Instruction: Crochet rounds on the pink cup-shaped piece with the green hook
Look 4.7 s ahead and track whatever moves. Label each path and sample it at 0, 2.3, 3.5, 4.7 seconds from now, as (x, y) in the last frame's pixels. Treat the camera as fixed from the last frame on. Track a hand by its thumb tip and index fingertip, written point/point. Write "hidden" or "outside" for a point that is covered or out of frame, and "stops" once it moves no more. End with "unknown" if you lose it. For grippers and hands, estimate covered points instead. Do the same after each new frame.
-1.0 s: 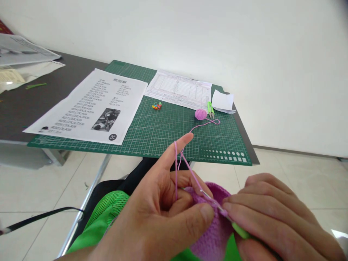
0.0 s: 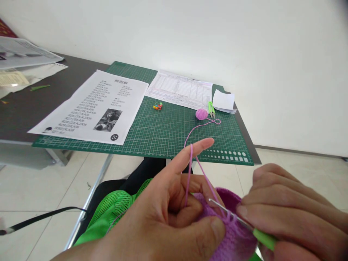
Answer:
pink cup-shaped crochet piece: (231, 226) (238, 223) (223, 202) (222, 163)
green crochet hook: (263, 239) (289, 230) (253, 213) (287, 199)
left hand: (230, 222)/(216, 142) (238, 225)/(228, 156) (228, 214)/(213, 145) (196, 164)/(201, 148)

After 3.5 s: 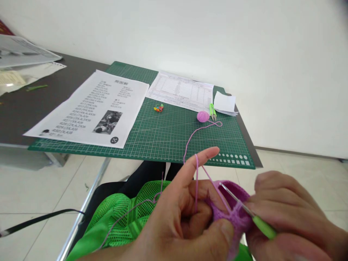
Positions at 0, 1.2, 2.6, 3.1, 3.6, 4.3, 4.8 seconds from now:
pink cup-shaped crochet piece: (231, 214) (229, 171) (248, 224) (226, 207) (224, 210) (214, 199) (207, 211)
green crochet hook: (263, 226) (301, 213) (332, 240) (298, 233) (311, 213) (283, 223) hidden
left hand: (237, 226)/(219, 152) (202, 173)/(206, 154) (239, 181)/(196, 122) (229, 187)/(189, 134) (230, 178)/(188, 120) (218, 174)/(171, 117) (206, 180)/(172, 124)
right hand: (238, 228)/(238, 227) (278, 179)/(243, 178) (252, 174)/(241, 190) (233, 180)/(234, 202) (226, 162)/(247, 196) (223, 171)/(217, 194) (248, 178)/(214, 192)

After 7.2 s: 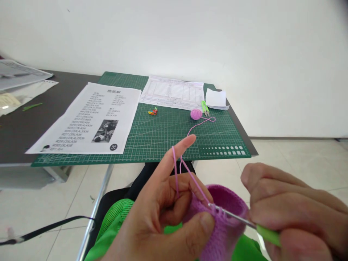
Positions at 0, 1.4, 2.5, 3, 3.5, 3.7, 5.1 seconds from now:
pink cup-shaped crochet piece: (222, 223) (207, 199) (222, 227) (210, 202) (211, 183) (212, 171) hidden
green crochet hook: (269, 236) hidden (285, 221) (250, 208) (261, 200) (270, 193) hidden
left hand: (215, 204)/(192, 138) (218, 199)/(183, 143) (212, 218)/(199, 148) (215, 198)/(190, 141) (191, 176)/(199, 164) (182, 173)/(192, 161) (93, 82)/(105, 78)

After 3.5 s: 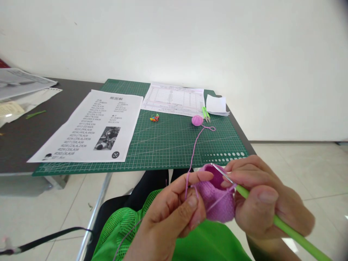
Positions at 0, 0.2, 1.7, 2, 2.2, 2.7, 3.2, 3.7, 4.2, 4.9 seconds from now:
pink cup-shaped crochet piece: (217, 196) (218, 183) hidden hidden hidden (259, 162) (258, 157) (217, 196) (203, 213) (199, 218)
green crochet hook: (269, 215) (278, 209) hidden hidden hidden (297, 143) (299, 142) (256, 168) (246, 199) (252, 226)
small pink yarn ball: (197, 120) (197, 120) (198, 119) (188, 121) stops
left hand: (196, 188)/(204, 174) (187, 184)/(196, 171) (100, 93)/(112, 88) (128, 106)/(129, 101) (136, 118)/(133, 110) (112, 148)/(113, 135) (110, 147)/(112, 129) (163, 182)/(175, 212) (172, 191)/(178, 176) (190, 199)/(186, 174)
right hand: (260, 191)/(230, 184) (259, 178)/(232, 183) unknown

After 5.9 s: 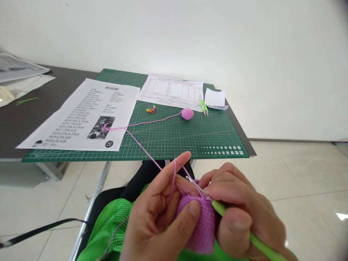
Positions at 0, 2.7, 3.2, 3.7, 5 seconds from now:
pink cup-shaped crochet piece: (198, 221) (195, 206) (200, 225) (202, 225) (194, 207)
green crochet hook: (239, 228) hidden (241, 235) (260, 247) (224, 225)
left hand: (204, 197)/(187, 157) (205, 196)/(172, 152) (206, 202)/(189, 153) (213, 212)/(200, 160) (198, 194)/(190, 158)

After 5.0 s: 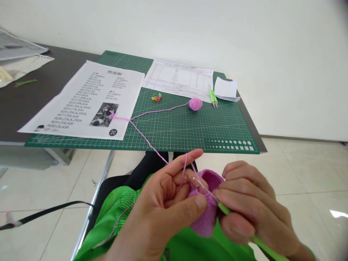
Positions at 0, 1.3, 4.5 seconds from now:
pink cup-shaped crochet piece: (207, 204) (218, 218) (207, 206)
green crochet hook: (245, 229) (269, 232) (245, 221)
left hand: (211, 191)/(201, 151) (242, 218)/(183, 133) (213, 182)/(182, 137)
right hand: (229, 229)/(218, 210) (259, 242)/(232, 215) (231, 217)/(222, 212)

